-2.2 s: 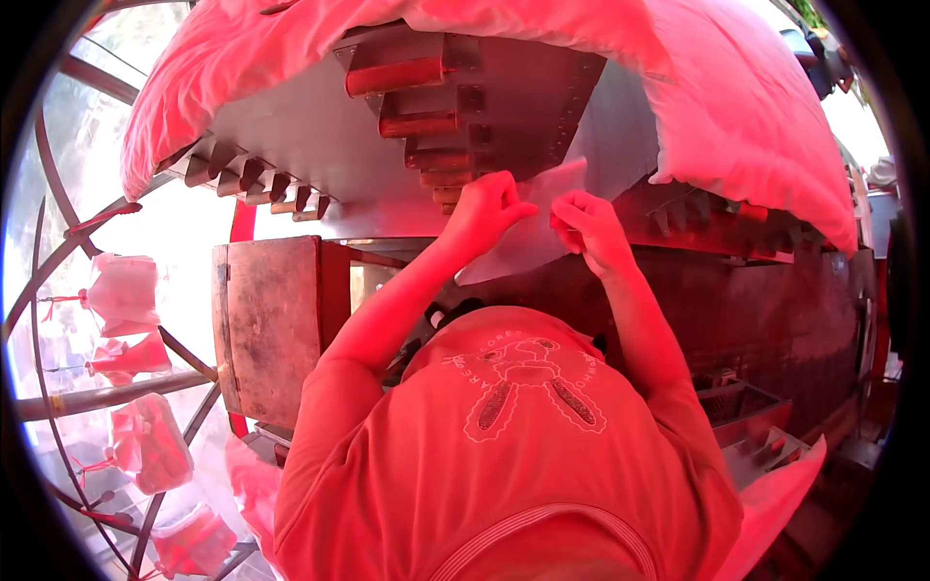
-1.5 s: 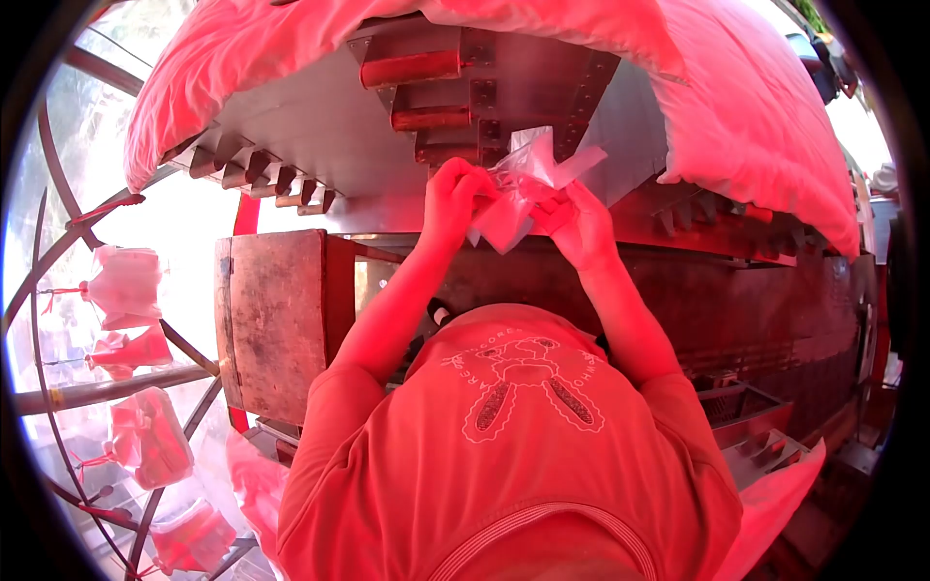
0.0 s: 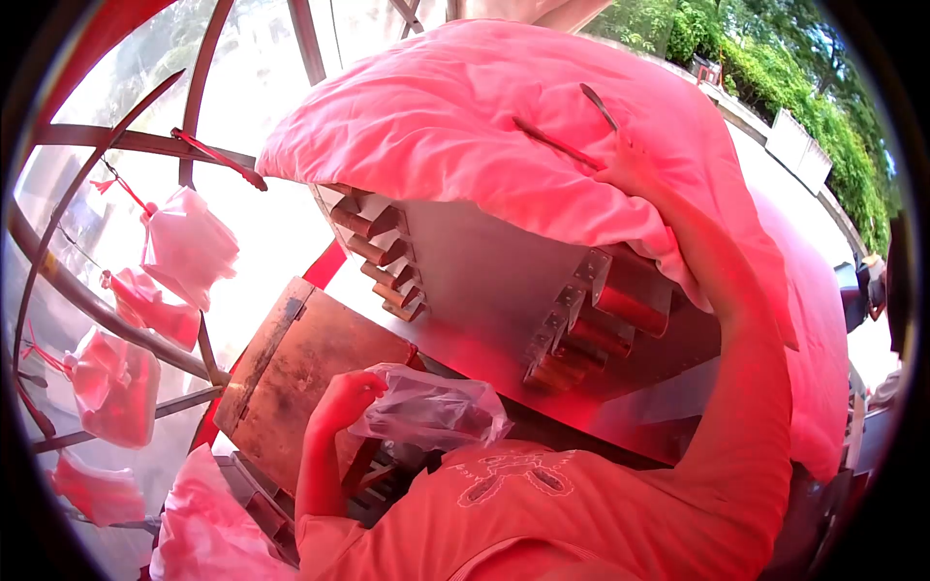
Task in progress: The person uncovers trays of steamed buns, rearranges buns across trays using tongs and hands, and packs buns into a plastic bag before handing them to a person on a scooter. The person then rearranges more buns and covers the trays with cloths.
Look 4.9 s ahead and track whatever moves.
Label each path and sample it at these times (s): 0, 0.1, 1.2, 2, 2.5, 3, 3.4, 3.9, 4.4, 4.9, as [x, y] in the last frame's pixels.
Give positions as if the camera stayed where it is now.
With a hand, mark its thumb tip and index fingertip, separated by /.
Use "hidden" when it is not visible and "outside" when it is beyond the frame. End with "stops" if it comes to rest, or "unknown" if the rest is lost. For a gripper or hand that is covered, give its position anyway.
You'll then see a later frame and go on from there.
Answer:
clear plastic bag: [432, 410] [390, 376] [282, 233] [292, 228] [300, 165] [495, 94] [476, 119] [441, 117] [422, 104] [428, 107]
red-handled metal tongs: [584, 134] [566, 86] [502, 43] [461, 117] [471, 105] [606, 42] [538, 119] [497, 59] [439, 78] [421, 97]
smooth white quilt: [509, 138] [509, 138] [596, 104] [537, 63] stops
round steamed bun: hidden hidden [403, 134] [403, 134] [406, 114] [546, 3] [461, 120] [416, 124] hidden hidden
round steamed bun: hidden hidden [428, 106] [438, 138] [448, 114] [568, 22] [505, 131] [447, 118] hidden hidden
round steamed bun: hidden hidden [399, 104] [399, 104] [399, 104] [399, 104] [399, 104] [399, 104] [399, 104] [412, 116]
left hand: [374, 396]/[382, 388] [340, 367]/[348, 359] [217, 225]/[226, 193] [229, 213]/[240, 183] [265, 131]/[276, 98] [457, 96]/[470, 49] [425, 115]/[448, 74] [400, 135]/[418, 91] [402, 162]/[444, 109] [414, 157]/[452, 107]
right hand: [596, 176]/[623, 129] [577, 131]/[600, 101] [559, 75]/[548, 60] [522, 145]/[515, 125] [520, 121]/[509, 98] [617, 100]/[605, 89] [585, 158]/[576, 139] [583, 98]/[567, 83] [472, 83]/[457, 66] [452, 104]/[430, 89]

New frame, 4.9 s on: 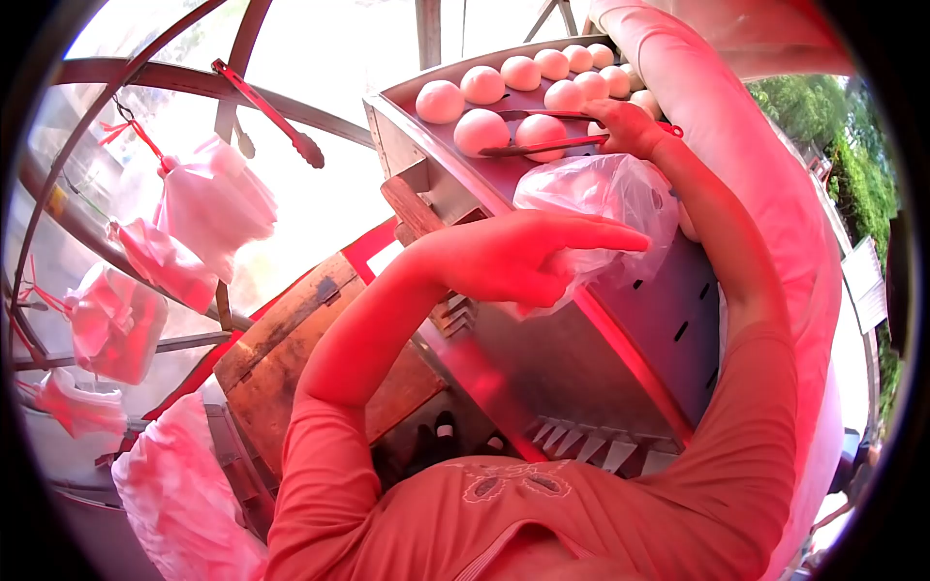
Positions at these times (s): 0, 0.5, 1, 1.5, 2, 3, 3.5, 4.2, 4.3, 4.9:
clear plastic bag: [599, 215] [580, 170] [582, 181] [550, 114] [554, 95] [524, 149] [556, 150] [545, 142] [545, 137] [628, 156]
red-handled metal tongs: [570, 132] [746, 167] [628, 234] [686, 128] [715, 87] [523, 99] [653, 74] [709, 214] [682, 231] [679, 202]
round steamed bun: [481, 134] [649, 53] hidden hidden hidden hidden hidden hidden hidden hidden
round steamed bun: [541, 137] [701, 166] [573, 204] hidden hidden hidden hidden hidden hidden hidden
round steamed bun: [440, 102] [440, 102] [440, 102] [440, 102] [440, 102] [440, 102] [558, 7] [611, 111] [578, 140] [581, 124]
round steamed bun: [482, 84] [482, 84] [482, 84] hidden hidden [482, 113] [602, 38] [667, 207] [644, 228] [622, 164]
left hand: [543, 293]/[635, 239] [537, 128]/[565, 66] [531, 173]/[554, 102] [505, 90]/[499, 49] [418, 33]/[435, 45] [527, 180]/[589, 127] [515, 92]/[553, 44] [497, 39]/[543, 12] [531, 44]/[575, 19] [598, 73]/[602, 46]
right hand: [600, 148]/[578, 114] [761, 262]/[748, 206] [629, 266]/[633, 240] [678, 162]/[686, 147] [688, 82]/[692, 85] [564, 131]/[555, 88] [658, 123]/[644, 109] [714, 333]/[706, 298] [705, 345]/[694, 309] [692, 239]/[705, 192]

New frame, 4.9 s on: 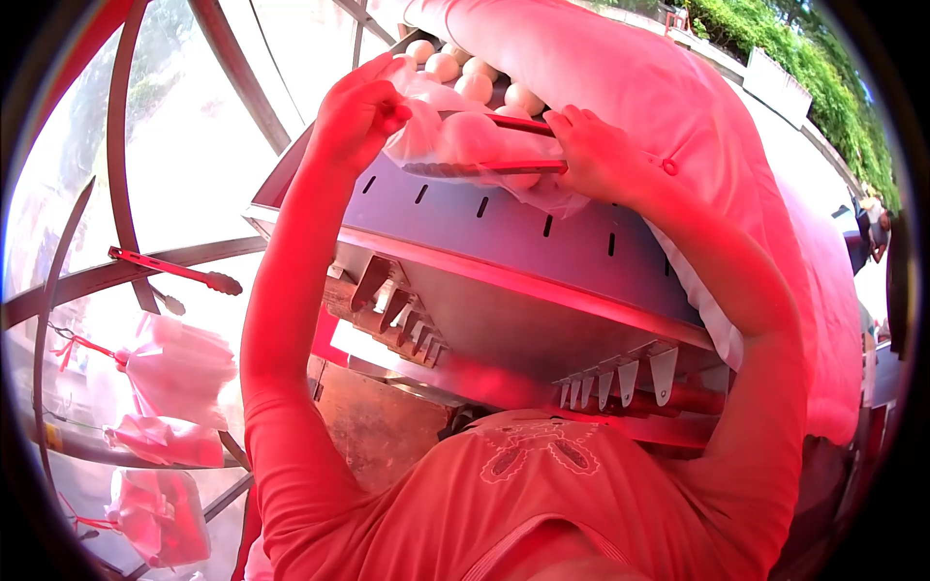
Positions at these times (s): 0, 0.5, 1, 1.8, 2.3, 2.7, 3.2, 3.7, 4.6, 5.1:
clear plastic bag: [462, 138] [456, 129] [474, 114] [509, 131] [539, 117] [198, 344] outside [695, 536] hidden hidden
red-handled metal tongs: [526, 148] [563, 114] [525, 82] outside [765, 68] outside [607, 324] [800, 343] hidden hidden
smooth white quilt: [654, 109] [654, 109] [654, 109] [654, 109] [654, 109] [685, 173] [667, 199] [565, 127] stops
left hand: [393, 89]/[391, 60] [382, 46]/[386, 23] [406, 14]/[412, 4] [557, 27]/[566, 25] outside/[504, 3] unknown
right hand: [565, 166]/[553, 119] [651, 145]/[630, 108] [538, 134]/[555, 116] [545, 0]/[540, 3] [741, 81]/[747, 84] [580, 29]/[564, 22] [606, 322]/[590, 269] [798, 389]/[820, 340] [809, 520]/[807, 517] [769, 549]/[765, 549]

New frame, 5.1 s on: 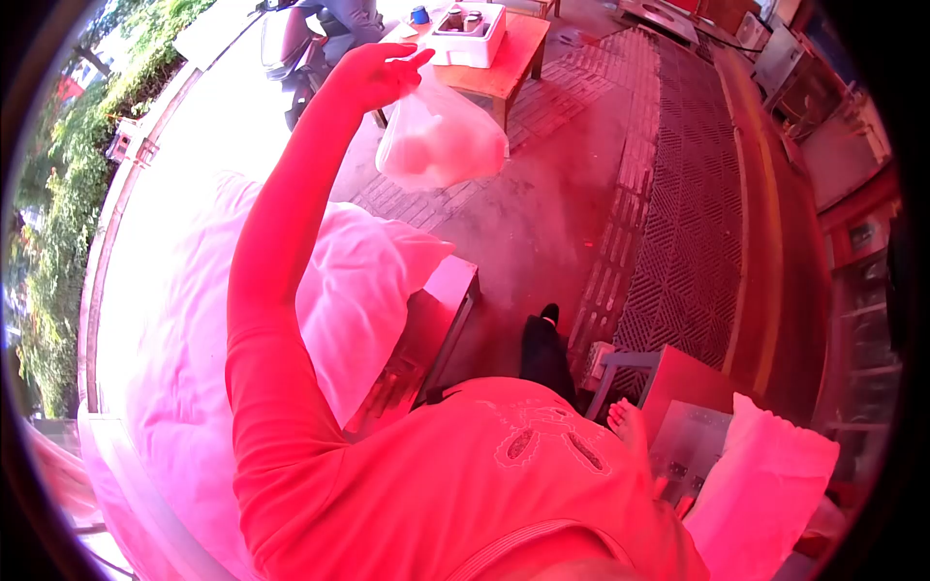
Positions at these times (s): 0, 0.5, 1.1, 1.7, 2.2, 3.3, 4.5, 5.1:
clear plastic bag: [440, 138] [388, 34] outside outside outside hidden hidden hidden
white quilt: [763, 487] [763, 487] [763, 487] [763, 487] [763, 487] [763, 487] [698, 565] outside
left hand: [408, 51]/[418, 48] outside outside outside outside [474, 11]/[474, 10] [762, 440]/[759, 437] unknown
right hand: [622, 398]/[618, 401] [622, 133]/[620, 136] [602, 133]/[602, 141] [518, 84]/[516, 92] [479, 55]/[482, 62] [480, 111]/[476, 116] [519, 490]/[520, 488] [437, 578]/[438, 574]

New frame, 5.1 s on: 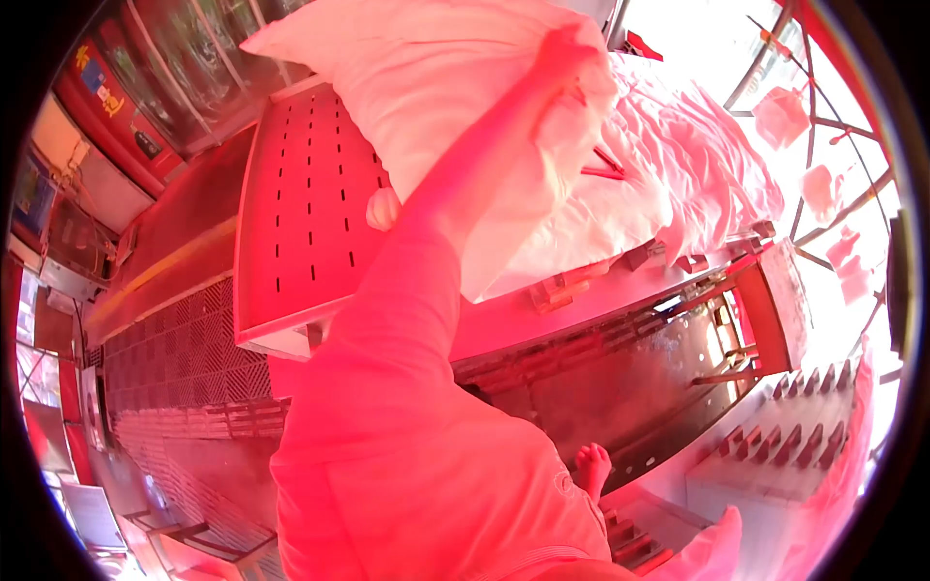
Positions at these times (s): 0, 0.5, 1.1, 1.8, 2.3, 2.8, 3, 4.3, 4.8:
white quilt: [487, 131] [558, 159] [527, 130] stops
wrinkled white quilt: [697, 153] [697, 153] [697, 153] [686, 131] [679, 119] [701, 131] stops
twisted steamed bun: hidden hidden hidden hidden [708, 141] [708, 141] [708, 141] [708, 141] [726, 149]
left hand: [594, 52]/[588, 44] [652, 151]/[640, 131] [715, 234]/[719, 210] unknown
right hand: [592, 446]/[590, 445] [722, 351]/[718, 353] [769, 215]/[765, 223] unknown

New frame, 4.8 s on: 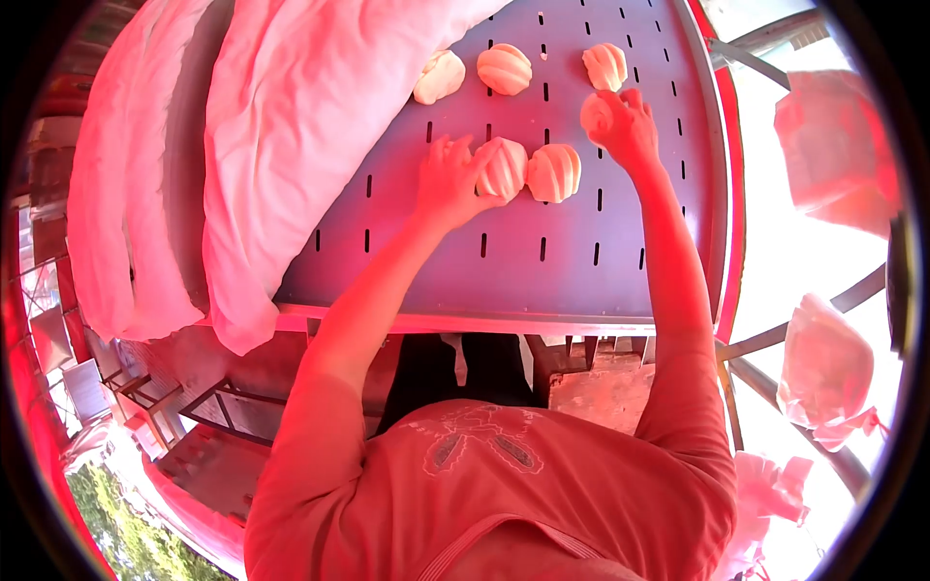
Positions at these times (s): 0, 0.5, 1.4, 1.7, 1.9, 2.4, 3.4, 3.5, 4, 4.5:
twisted steamed bun: [554, 173] [554, 173] [549, 172] [543, 174] [522, 207] [165, 405] [77, 331] [73, 304] [83, 209] [91, 198]
twisted steamed bun: [500, 168] [501, 168] [507, 173] [510, 168] [484, 196] [168, 403] [75, 330] [71, 301] [80, 199] [91, 183]
twisted steamed bun: [600, 116] [600, 182] [585, 183] [573, 179] [459, 233] [163, 410] [79, 331] [76, 307] [87, 221] [96, 210]
twisted steamed bun: [604, 67] [603, 67] hidden hidden hidden hidden [90, 323] [89, 301] [101, 227] [110, 221]
left hand: [497, 200]/[496, 141] [497, 199]/[498, 142] [496, 199]/[525, 145] [505, 184]/[522, 152] [471, 205]/[497, 180] [168, 405]/[153, 392] [76, 336]/[69, 321] [71, 307]/[66, 293] [78, 198]/[78, 196] [91, 179]/[83, 177]
right hand: [598, 132]/[600, 100] [601, 89]/[606, 45] [587, 212]/[566, 149] [573, 186]/[558, 154] [550, 235]/[533, 179] [173, 421]/[166, 400] [79, 332]/[75, 320] [78, 309]/[73, 295] [85, 223]/[87, 205] [99, 218]/[95, 201]

